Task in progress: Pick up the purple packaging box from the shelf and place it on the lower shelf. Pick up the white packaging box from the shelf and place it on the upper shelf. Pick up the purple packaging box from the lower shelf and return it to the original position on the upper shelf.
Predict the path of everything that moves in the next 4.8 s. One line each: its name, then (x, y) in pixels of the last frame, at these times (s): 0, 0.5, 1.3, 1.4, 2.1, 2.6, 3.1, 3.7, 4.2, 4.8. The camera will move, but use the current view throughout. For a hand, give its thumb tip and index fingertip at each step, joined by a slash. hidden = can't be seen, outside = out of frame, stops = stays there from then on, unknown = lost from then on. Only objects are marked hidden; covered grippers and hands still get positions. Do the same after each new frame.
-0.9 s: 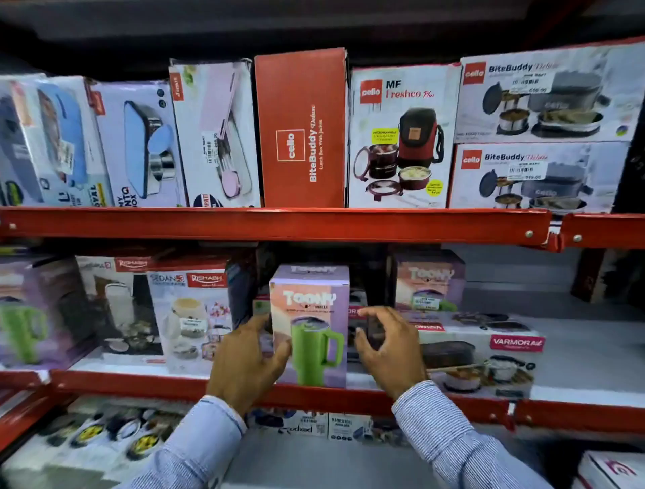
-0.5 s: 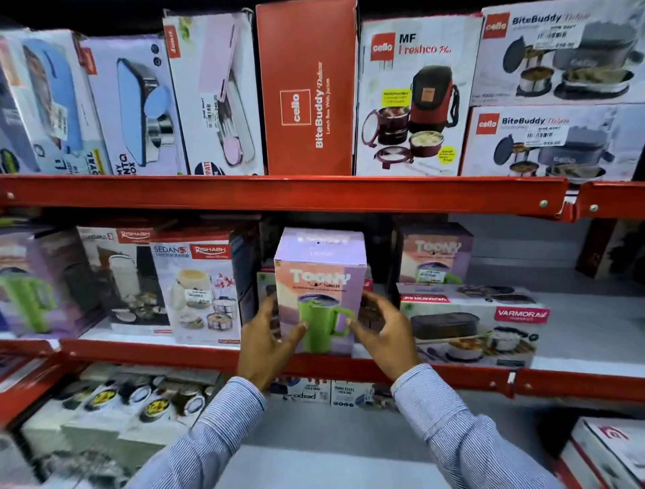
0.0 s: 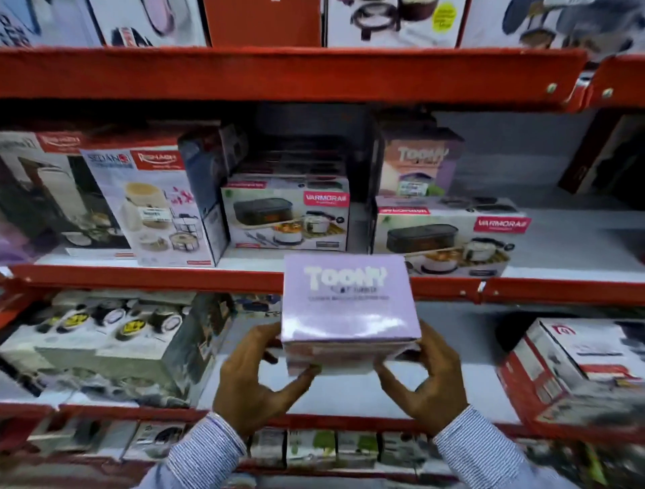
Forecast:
purple Toony tumbler box: (349, 318) (343, 363) (345, 360) (345, 360) (345, 360) (345, 360) (345, 360) (348, 357) (398, 313) (445, 209)
white Varmora lunch box carton: (448, 238) (448, 238) (448, 238) (454, 228) (289, 230) (279, 236) stops
left hand: (314, 368)/(293, 319) (319, 387)/(313, 368) (390, 254)/(375, 232) (388, 247)/(376, 221) (231, 246)/(215, 228) (225, 253)/(213, 243) (215, 275)/(194, 251) (331, 376)/(317, 342) (376, 330)/(344, 282) (434, 207)/(407, 179)
right hand: (378, 357)/(390, 319) (366, 388)/(367, 361) (506, 254)/(514, 237) (517, 248)/(526, 231) (355, 251)/(361, 234) (345, 256)/(349, 240) (390, 271)/(393, 261) (372, 380)/(374, 350) (439, 329)/(448, 289) (475, 209)/(485, 184)

